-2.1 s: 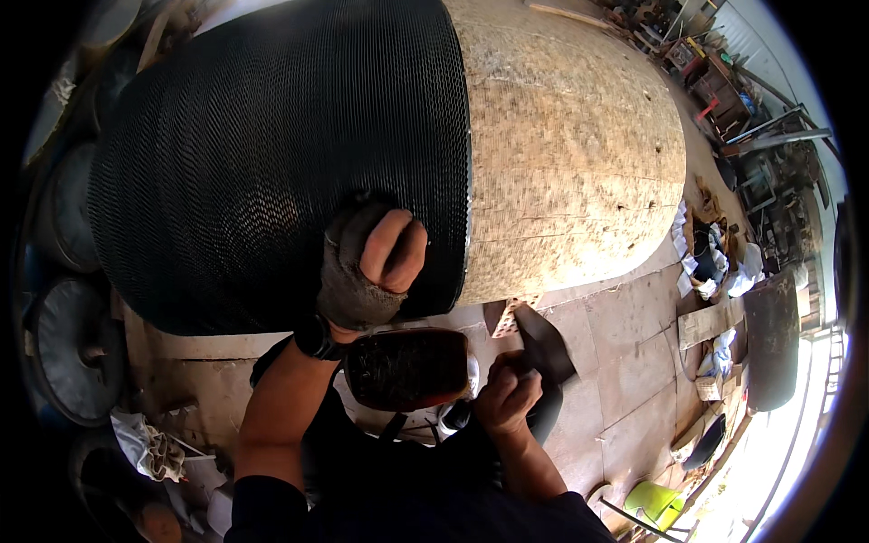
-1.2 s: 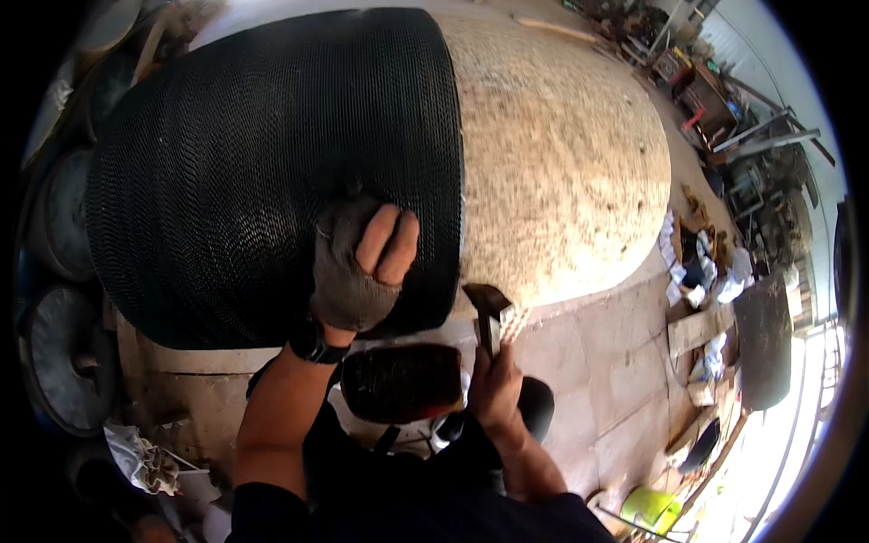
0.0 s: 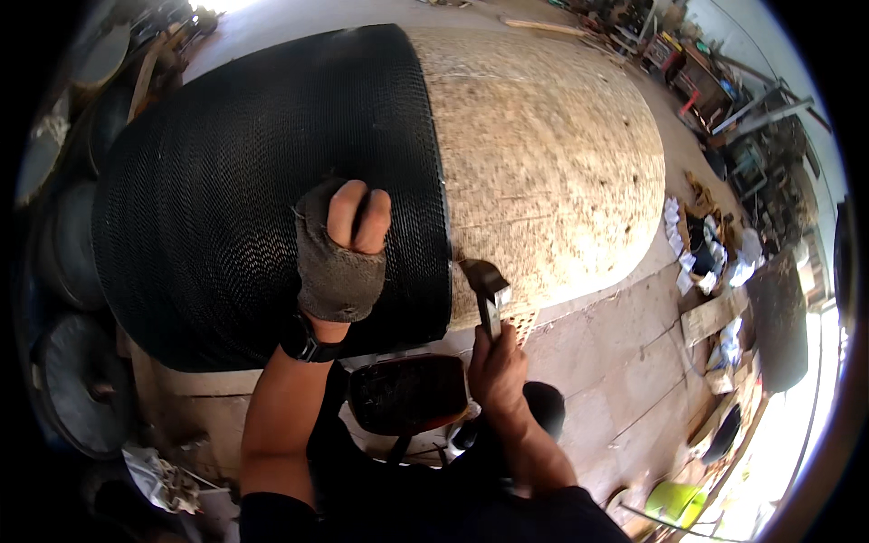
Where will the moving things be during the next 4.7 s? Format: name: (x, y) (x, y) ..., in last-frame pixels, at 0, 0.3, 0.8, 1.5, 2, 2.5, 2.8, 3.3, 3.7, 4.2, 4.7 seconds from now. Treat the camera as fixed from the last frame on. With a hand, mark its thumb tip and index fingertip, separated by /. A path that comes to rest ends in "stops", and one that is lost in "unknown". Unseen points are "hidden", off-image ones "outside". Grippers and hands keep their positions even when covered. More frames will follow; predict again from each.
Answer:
metal hammer: (487, 293) (491, 338) (482, 342) (490, 338) (482, 334) (521, 363) (507, 351) (528, 368) (489, 329) (492, 336) (490, 367)
large woven drum half wrapped in black strip: (388, 187) (390, 207) (390, 211) (390, 211) (390, 211) (390, 211) (390, 211) (390, 211) (390, 211) (393, 215) (399, 247)
left hand: (375, 212)/(383, 197) (371, 222)/(382, 199) (443, 327)/(459, 310) (454, 338)/(448, 298) (448, 414)/(446, 405) (459, 417)/(454, 410) (444, 388)/(449, 369) (394, 296)/(408, 286) (393, 293)/(406, 280) (384, 287)/(405, 271) (386, 299)/(405, 278)
right hand: (477, 338)/(491, 337) (481, 379)/(492, 372) (479, 383)/(488, 370) (485, 380)/(496, 368) (480, 373)/(489, 364) (489, 384)/(493, 382) (495, 383)/(496, 383) (492, 375)/(495, 369) (483, 370)/(494, 365) (482, 368)/(491, 363) (482, 404)/(492, 394)

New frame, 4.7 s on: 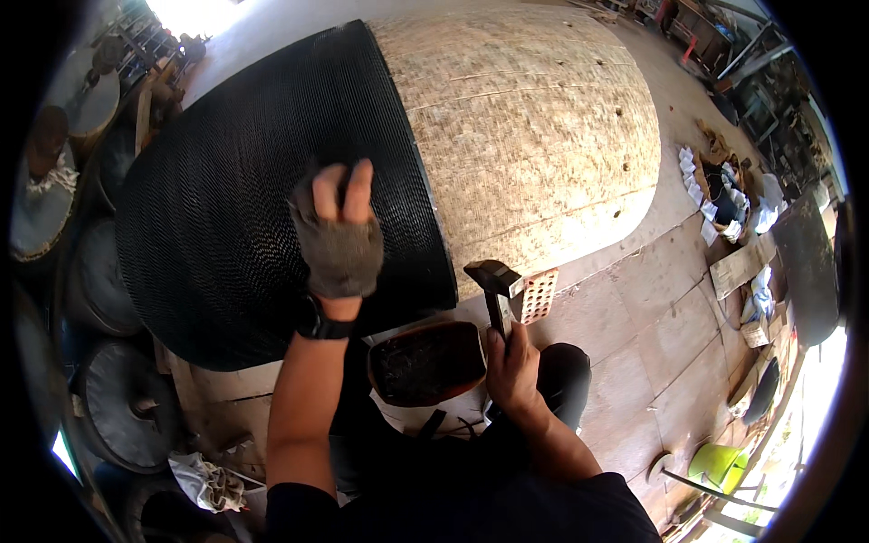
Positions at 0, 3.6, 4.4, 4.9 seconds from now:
metal hammer: (496, 291) (531, 298) (531, 281) (505, 275)
large woven drum half wrapped in black strip: (388, 176) (376, 190) stops
left hand: (358, 198)/(370, 165) outside (470, 385)/(468, 380) (472, 379)/(467, 375)
right hand: (490, 334)/(502, 323) (506, 337)/(505, 335) (506, 321)/(507, 325) (498, 322)/(506, 311)

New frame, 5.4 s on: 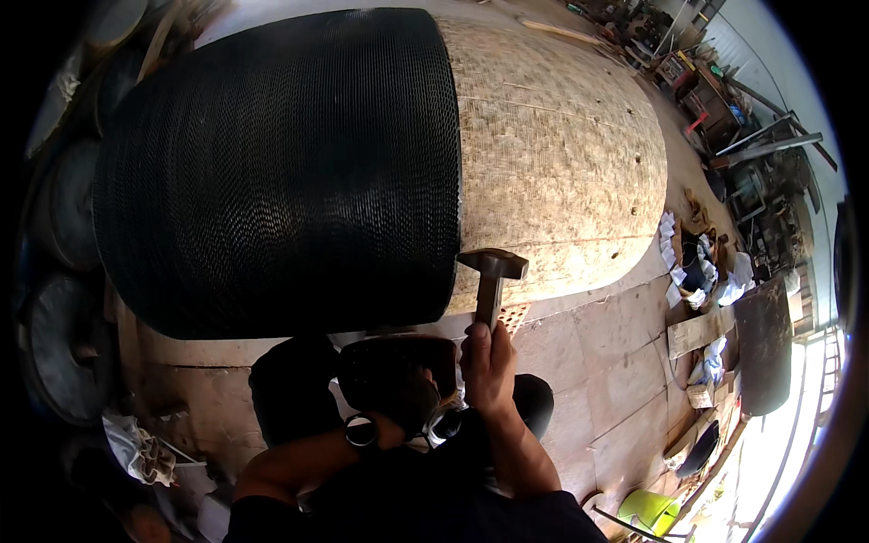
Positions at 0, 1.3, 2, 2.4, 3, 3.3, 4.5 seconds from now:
metal hammer: (490, 277) (514, 296) (486, 325) (480, 325) (496, 331) (512, 340) (485, 312)
large woven drum half wrapped in black strip: (392, 167) (392, 167) (409, 195) stops
left hand: (428, 392)/(422, 388) (391, 230)/(418, 212) (381, 207)/(403, 180) (443, 306)/(462, 281) (455, 303)/(463, 261) (455, 365)/(460, 329) (438, 393)/(433, 384)
right hand: (483, 325)/(474, 338) (484, 338)/(494, 331) (478, 366)/(487, 362) (474, 367)/(483, 357) (482, 363)/(491, 354) (489, 369)/(495, 361) (481, 348)/(480, 346)

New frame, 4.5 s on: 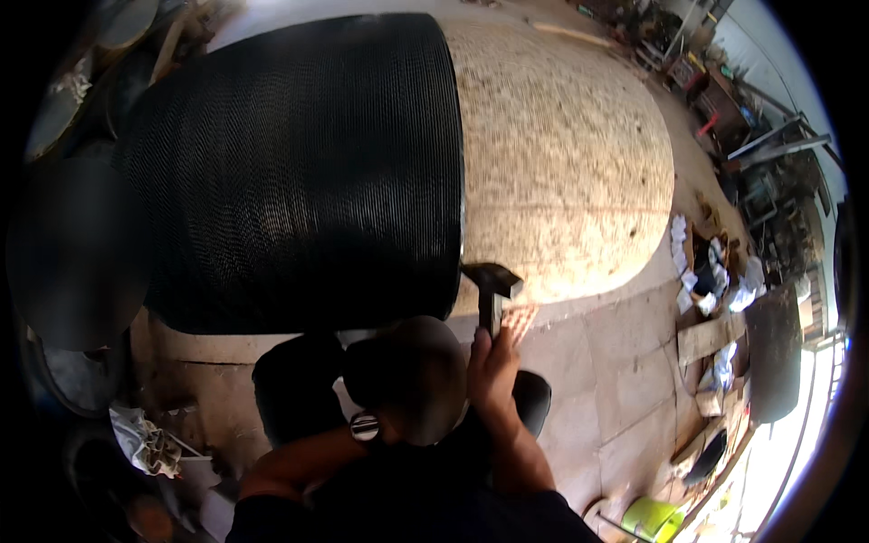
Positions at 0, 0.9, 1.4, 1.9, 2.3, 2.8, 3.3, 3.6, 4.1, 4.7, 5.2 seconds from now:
metal hammer: (492, 292) (516, 316) (539, 321) (529, 307) (572, 346) (499, 291) (542, 336) (548, 321) (504, 330) (492, 336) (503, 346)
large woven drum half wrapped in black strip: (402, 168) (402, 168) (402, 168) (402, 168) (402, 168) (402, 168) (402, 168) (416, 168) (422, 195) (415, 201) (415, 201)
left hand: (440, 380)/(436, 371) (427, 361)/(428, 358) (415, 233)/(427, 220) (417, 224)/(432, 207) (416, 223)/(431, 204) (403, 219)/(431, 194) (408, 215)/(438, 187) (405, 203)/(428, 180) (391, 195)/(414, 163) (453, 320)/(468, 286) (472, 319)/(471, 280)
right hand: (486, 329)/(485, 328) (500, 350)/(498, 351) (496, 337)/(502, 327) (509, 346)/(504, 349) (514, 357)/(507, 357) (491, 331)/(494, 332) (506, 353)/(504, 352) (506, 349)/(508, 338) (491, 367)/(493, 369) (484, 374)/(492, 369) (488, 378)/(502, 369)

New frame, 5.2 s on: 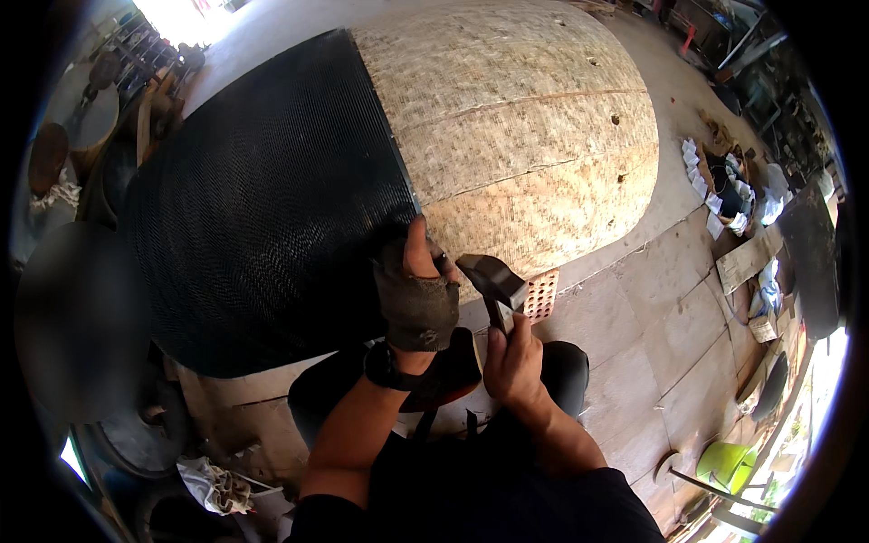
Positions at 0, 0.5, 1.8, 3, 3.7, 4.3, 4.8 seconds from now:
metal hammer: (494, 289) (502, 278) (483, 270) (487, 258) (490, 282) (495, 262) (488, 299)
left hand: (446, 266)/(421, 219) (463, 376)/(454, 357) (467, 371)/(458, 370) (471, 370)/(466, 363) (370, 243)/(378, 229) (367, 231)/(373, 220) (349, 210)/(355, 193)
right hand: (486, 329)/(500, 315) (494, 325)/(503, 314) (480, 319)/(487, 324) (484, 306)/(482, 326) (488, 326)/(500, 316) (489, 311)/(503, 308) (493, 338)/(506, 332)

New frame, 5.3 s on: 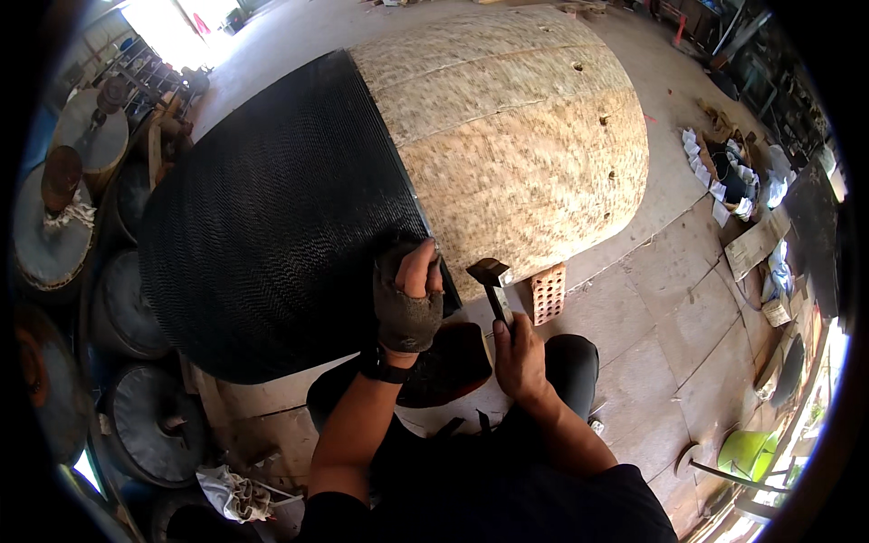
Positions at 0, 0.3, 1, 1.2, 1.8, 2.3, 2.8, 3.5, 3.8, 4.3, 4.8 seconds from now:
metal hammer: (492, 282) (484, 279) (476, 269) (479, 271) (532, 276) (491, 268) (588, 290) (566, 285) (548, 286) (494, 264) (541, 287)
left hand: (429, 267)/(432, 238) (436, 266)/(434, 229) (444, 262)/(434, 221) (445, 259)/(432, 220) (459, 321)/(445, 285) (476, 368)/(474, 364) (478, 373)/(477, 368) (485, 374)/(487, 364) (487, 371)/(491, 361) (411, 304)/(405, 282) (359, 249)/(369, 225)
right hand: (496, 326)/(506, 318) (491, 323)/(501, 312) (484, 314)/(495, 299) (491, 312)/(501, 300) (507, 312)/(512, 303) (503, 311)/(506, 312) (526, 318)/(517, 319) (515, 310)/(514, 317) (519, 318)/(513, 319) (505, 307)/(507, 308) (503, 310)/(513, 301)

